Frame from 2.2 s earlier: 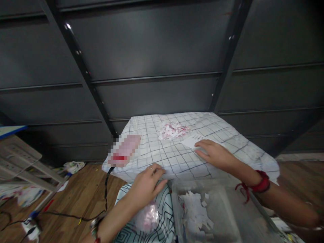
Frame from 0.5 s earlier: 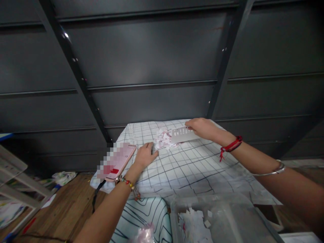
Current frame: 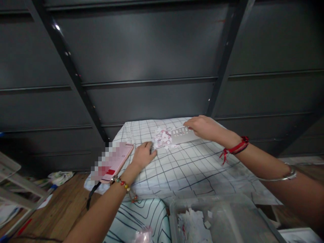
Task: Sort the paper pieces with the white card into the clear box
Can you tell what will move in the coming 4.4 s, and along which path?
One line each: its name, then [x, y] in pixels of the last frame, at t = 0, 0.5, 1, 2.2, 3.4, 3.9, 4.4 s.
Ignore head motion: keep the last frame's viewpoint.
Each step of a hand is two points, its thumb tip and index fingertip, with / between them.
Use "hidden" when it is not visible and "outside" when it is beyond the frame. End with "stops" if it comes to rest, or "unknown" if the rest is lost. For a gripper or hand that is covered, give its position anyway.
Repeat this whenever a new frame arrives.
white slotted card: [184, 135] [185, 134] [185, 155] [188, 156] [188, 156] [185, 157] [182, 158]
left hand: [155, 150]/[153, 144] [159, 155]/[155, 144] [166, 206]/[173, 200] [169, 224]/[169, 207] [152, 224]/[160, 211] [152, 171]/[156, 170] [153, 141]/[151, 138]
right hand: [194, 127]/[188, 130] [192, 129]/[187, 130] [199, 167]/[185, 156] [225, 200]/[205, 193] [222, 209]/[204, 204] unknown

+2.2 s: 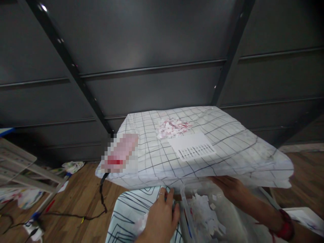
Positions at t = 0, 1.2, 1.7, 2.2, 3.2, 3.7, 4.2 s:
white slotted card: [192, 146] [192, 146] [189, 146] [186, 147] [188, 146] [189, 146] [187, 133]
left hand: [173, 204]/[173, 191] [158, 204]/[165, 194] [157, 160]/[160, 159] [157, 131]/[154, 128] [173, 148]/[180, 147] [183, 153]/[181, 155] [178, 134]/[179, 133]
right hand: [226, 184]/[207, 178] [223, 192]/[207, 188] unknown

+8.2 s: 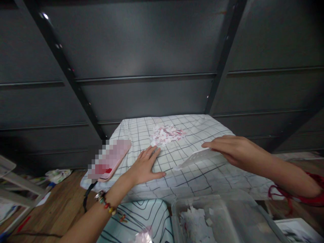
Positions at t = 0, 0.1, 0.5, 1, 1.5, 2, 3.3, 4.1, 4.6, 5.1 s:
white slotted card: [196, 158] [197, 158] [192, 149] [192, 147] [191, 154] [192, 151] [187, 152] [188, 154] [188, 157] [207, 175]
small clump of white and pink paper pieces: [177, 167] [177, 166] [174, 163] [173, 163] [173, 166] [172, 160] [172, 162] [172, 163] [175, 163] [193, 190]
right hand: [220, 147]/[202, 148] [218, 148]/[202, 149] [219, 143]/[200, 142] [215, 143]/[195, 140] [214, 145]/[196, 146] [216, 144]/[197, 143] [208, 146]/[193, 147] [207, 146]/[193, 147] [206, 147]/[193, 150] [225, 160]/[210, 165]

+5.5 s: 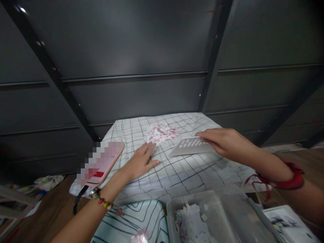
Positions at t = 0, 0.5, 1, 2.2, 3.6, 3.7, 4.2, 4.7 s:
white slotted card: [191, 146] [176, 136] [175, 137] [175, 153] [173, 143] [174, 143] [175, 134] [171, 138]
left hand: [158, 162]/[156, 145] [155, 157]/[151, 143] [155, 157]/[151, 144] [149, 172]/[145, 154] [141, 158]/[140, 161] [142, 155]/[141, 158] [149, 153]/[144, 143] [149, 154]/[145, 143]
right hand: [208, 138]/[193, 138] [192, 132]/[180, 131] [189, 132]/[177, 132] [191, 151]/[179, 151] [185, 138]/[175, 136] [186, 138]/[175, 135] [186, 129]/[178, 128] [185, 133]/[172, 131]

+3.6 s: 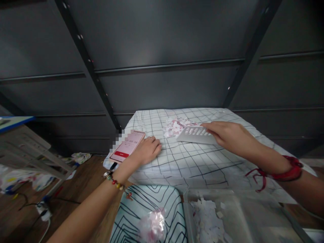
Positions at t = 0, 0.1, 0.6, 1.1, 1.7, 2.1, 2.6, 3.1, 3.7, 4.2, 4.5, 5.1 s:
white slotted card: [197, 134] [197, 135] [198, 126] [193, 129] [194, 127] [192, 128] [192, 130] [195, 134] [188, 136] [195, 138] [205, 145] [234, 167]
left hand: [162, 145]/[159, 148] [162, 143]/[160, 146] [168, 142]/[163, 133] [168, 143]/[164, 133] [169, 143]/[164, 134] [168, 143]/[164, 133] [168, 143]/[164, 134] [168, 143]/[164, 134] [168, 144]/[166, 132] [178, 161]/[173, 137] [179, 162]/[174, 137] [193, 173]/[191, 141]
right hand: [211, 131]/[199, 128] [212, 131]/[199, 126] [213, 122]/[202, 120] [211, 125]/[195, 122] [212, 124]/[197, 122] [206, 122]/[195, 123] [209, 125]/[195, 123] [212, 127]/[196, 125] [207, 129]/[193, 128] [213, 129]/[200, 130] [219, 134]/[208, 137] [253, 150]/[236, 159]

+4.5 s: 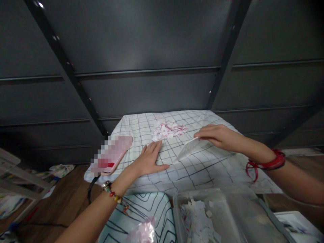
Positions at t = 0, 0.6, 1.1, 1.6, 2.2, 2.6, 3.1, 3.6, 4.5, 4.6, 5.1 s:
white slotted card: [190, 148] [215, 168] [194, 128] [186, 131] [188, 131] [193, 131] [196, 134] [195, 132] [202, 142] [201, 141] [201, 147]
small clump of white paper pieces: hidden hidden hidden hidden [175, 138] [180, 141] [177, 142] [182, 140] [186, 154] stops
left hand: [168, 167]/[162, 142] [181, 176]/[178, 145] [173, 155]/[171, 144] [163, 151]/[160, 139] [162, 152]/[159, 140] unknown
right hand: [202, 136]/[192, 140] [230, 151]/[216, 160] [211, 124]/[198, 121] [201, 126]/[189, 126] [203, 127]/[192, 125] [210, 126]/[196, 124] [212, 129]/[199, 128] [211, 128]/[200, 127] [217, 135]/[204, 133] [218, 135]/[203, 134] [218, 140]/[205, 140]

